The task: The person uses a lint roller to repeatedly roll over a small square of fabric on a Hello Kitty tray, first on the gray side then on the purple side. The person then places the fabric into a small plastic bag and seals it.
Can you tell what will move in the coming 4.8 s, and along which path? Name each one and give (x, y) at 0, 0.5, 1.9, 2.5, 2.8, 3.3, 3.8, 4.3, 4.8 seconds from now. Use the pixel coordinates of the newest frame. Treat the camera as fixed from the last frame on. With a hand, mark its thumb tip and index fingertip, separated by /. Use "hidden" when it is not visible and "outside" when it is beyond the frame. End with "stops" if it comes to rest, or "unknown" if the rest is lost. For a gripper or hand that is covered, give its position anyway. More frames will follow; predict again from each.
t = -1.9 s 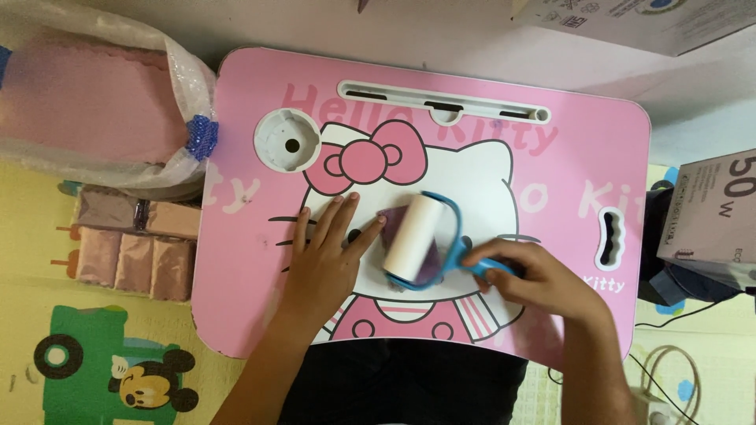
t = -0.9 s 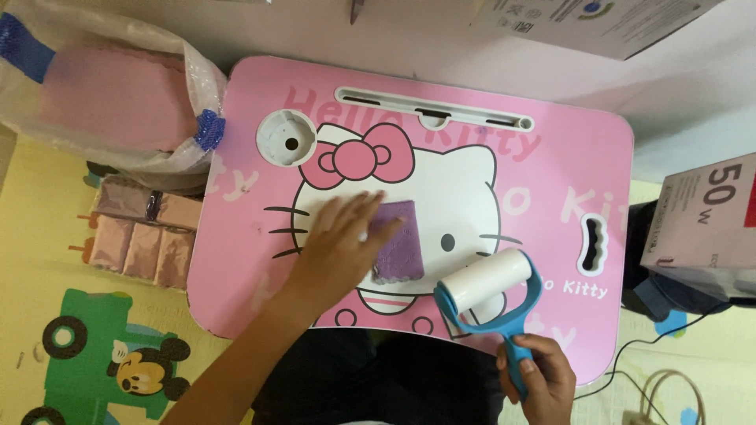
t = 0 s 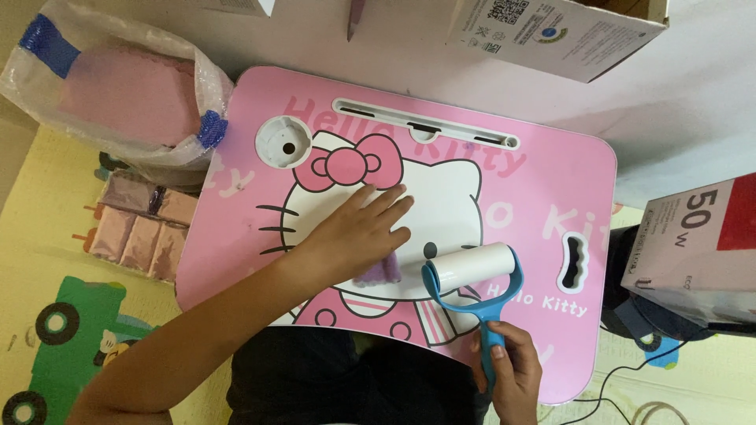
blue lint roller: (477, 289) (492, 289) (414, 315) (373, 247) (399, 259) (397, 260) (377, 247) (410, 314) (393, 269)
left hand: (369, 239)/(393, 235) (359, 251)/(358, 259) (321, 254)/(348, 235) (321, 249)/(344, 225) (332, 256)/(354, 236) (322, 255)/(352, 229) (313, 253)/(336, 216) (316, 251)/(351, 227) (319, 260)/(348, 227)
right hand: (496, 346)/(490, 326) (509, 346)/(503, 326) (444, 372)/(434, 354) (416, 272)/(397, 268) (444, 289)/(424, 280) (441, 293)/(420, 284) (406, 287)/(394, 274) (426, 374)/(418, 356) (409, 324)/(401, 306)

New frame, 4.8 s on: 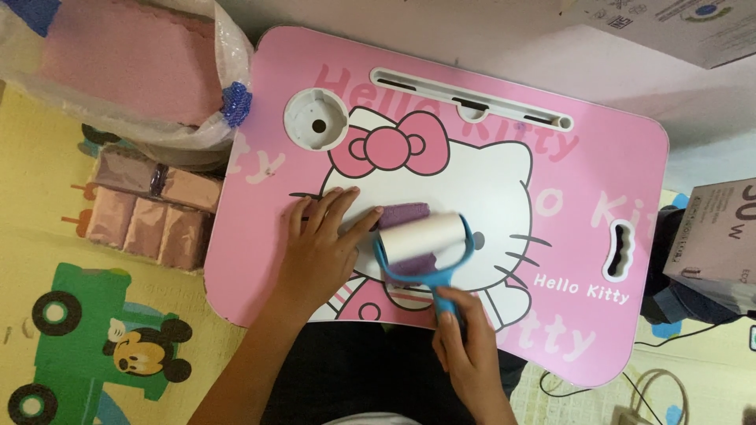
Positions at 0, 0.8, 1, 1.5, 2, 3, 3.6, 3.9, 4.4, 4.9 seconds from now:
blue lint roller: (428, 255) (431, 264) (443, 300) (417, 240) (434, 238) (429, 228) (444, 300) (433, 249) (450, 301) (411, 231)
right hand: (447, 313)/(436, 294) (456, 324)/(444, 302) (468, 362)/(459, 342) (461, 265)/(439, 255) (485, 260)/(462, 258) (451, 288)/(441, 256) (464, 367)/(451, 339) (450, 310)/(440, 282) (479, 361)/(467, 338) (456, 265)/(430, 248)

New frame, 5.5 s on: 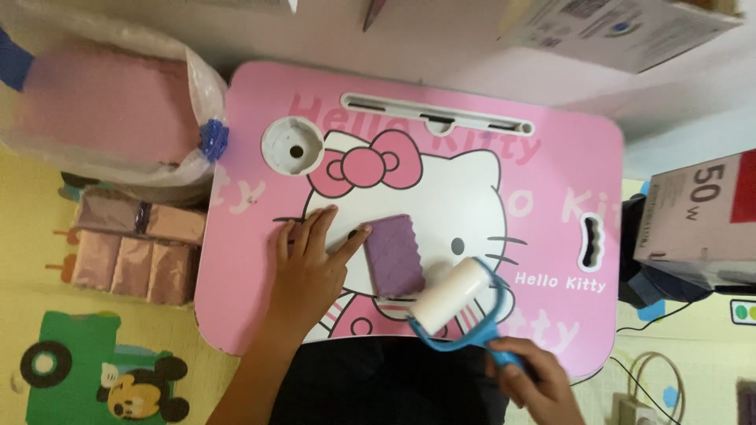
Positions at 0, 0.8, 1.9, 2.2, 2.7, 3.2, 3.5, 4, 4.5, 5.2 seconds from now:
blue lint roller: (465, 313) hidden outside stops
left hand: (328, 252)/(368, 226) (333, 245)/(370, 219) (332, 247)/(362, 215) (265, 194)/(288, 156) outside outside outside outside outside outside
right hand: (505, 365)/(491, 344) outside (427, 192)/(417, 184) (393, 196)/(387, 170) (409, 205)/(398, 176) (410, 202)/(399, 173) (407, 200)/(398, 173) (405, 203)/(396, 176) stops

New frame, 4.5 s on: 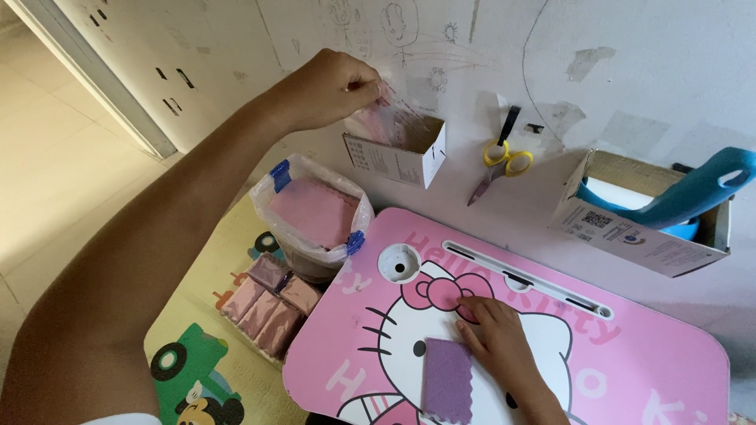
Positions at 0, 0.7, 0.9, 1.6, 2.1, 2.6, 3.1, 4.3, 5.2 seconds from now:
small clear plastic bag: (398, 117) (403, 107) (403, 102) (405, 98) (414, 98) (411, 83) (387, 56) (540, 180) (455, 321)
left hand: (381, 88)/(368, 116) (380, 73)/(387, 70) (383, 74)/(376, 70) (376, 76)/(378, 75) (397, 56)/(402, 79) (381, 38)/(410, 65) (370, 15)/(382, 32) (474, 201)/(479, 201) (470, 346)/(471, 320)

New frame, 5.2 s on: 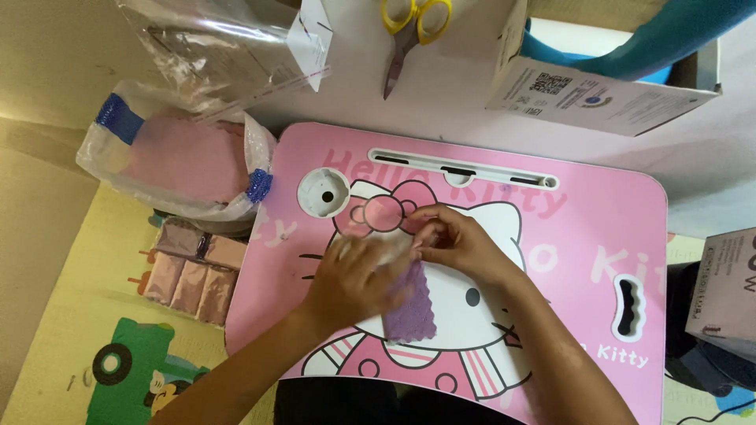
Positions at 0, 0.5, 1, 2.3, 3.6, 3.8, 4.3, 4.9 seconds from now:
folded purple cloth: (409, 306) (409, 306) (409, 306) (409, 306) (409, 306) (424, 282) (445, 261) (469, 236)
small clear plastic bag: (396, 254) (402, 265) (403, 264) (438, 262) (418, 261) (415, 258) (414, 258) (422, 258)
left hand: (416, 282)/(412, 253) (403, 235)/(413, 214) (393, 226)/(399, 226) (469, 307)/(436, 217) (391, 241)/(397, 241) (385, 239)/(392, 239) (384, 238)/(392, 236) (399, 242)/(404, 239)
right hand: (412, 259)/(407, 219) (413, 255)/(412, 214) (420, 241)/(415, 213) (441, 243)/(450, 247) (447, 256)/(436, 241) (438, 265)/(432, 244) (468, 253)/(468, 239) (492, 224)/(503, 210)

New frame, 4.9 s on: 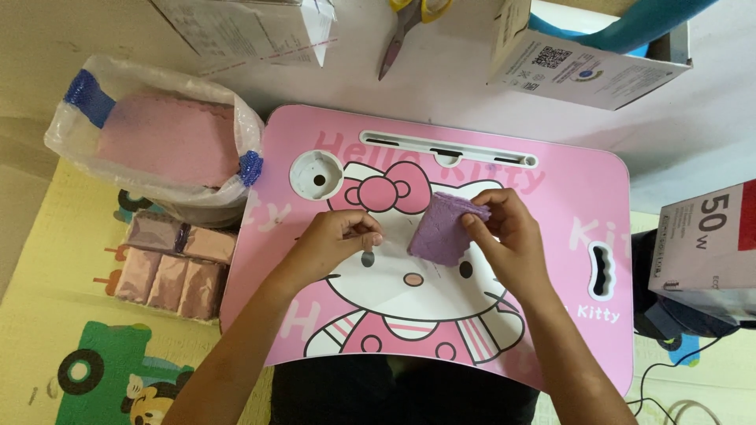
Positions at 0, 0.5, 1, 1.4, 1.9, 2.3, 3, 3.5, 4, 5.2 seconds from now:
folded purple cloth: (446, 230) (421, 242) (422, 247) (430, 242) (429, 247) (427, 245) (430, 234) (426, 233) (422, 244) (417, 249)
left hand: (378, 239)/(383, 236) (387, 234)/(391, 234) (388, 236)/(393, 236) (391, 237)/(397, 240) (392, 233)/(397, 234) (392, 230)/(401, 231) (397, 229)/(405, 222) (404, 244)/(402, 227) (405, 242)/(404, 226) (397, 227)/(406, 223)
right hand: (468, 218)/(478, 203) (441, 231)/(444, 217) (436, 239)/(432, 222) (430, 236)/(429, 221) (429, 241)/(426, 228) (427, 239)/(426, 228) (424, 238)/(427, 212) (423, 229)/(421, 219) (418, 237)/(416, 231) (443, 228)/(462, 200)

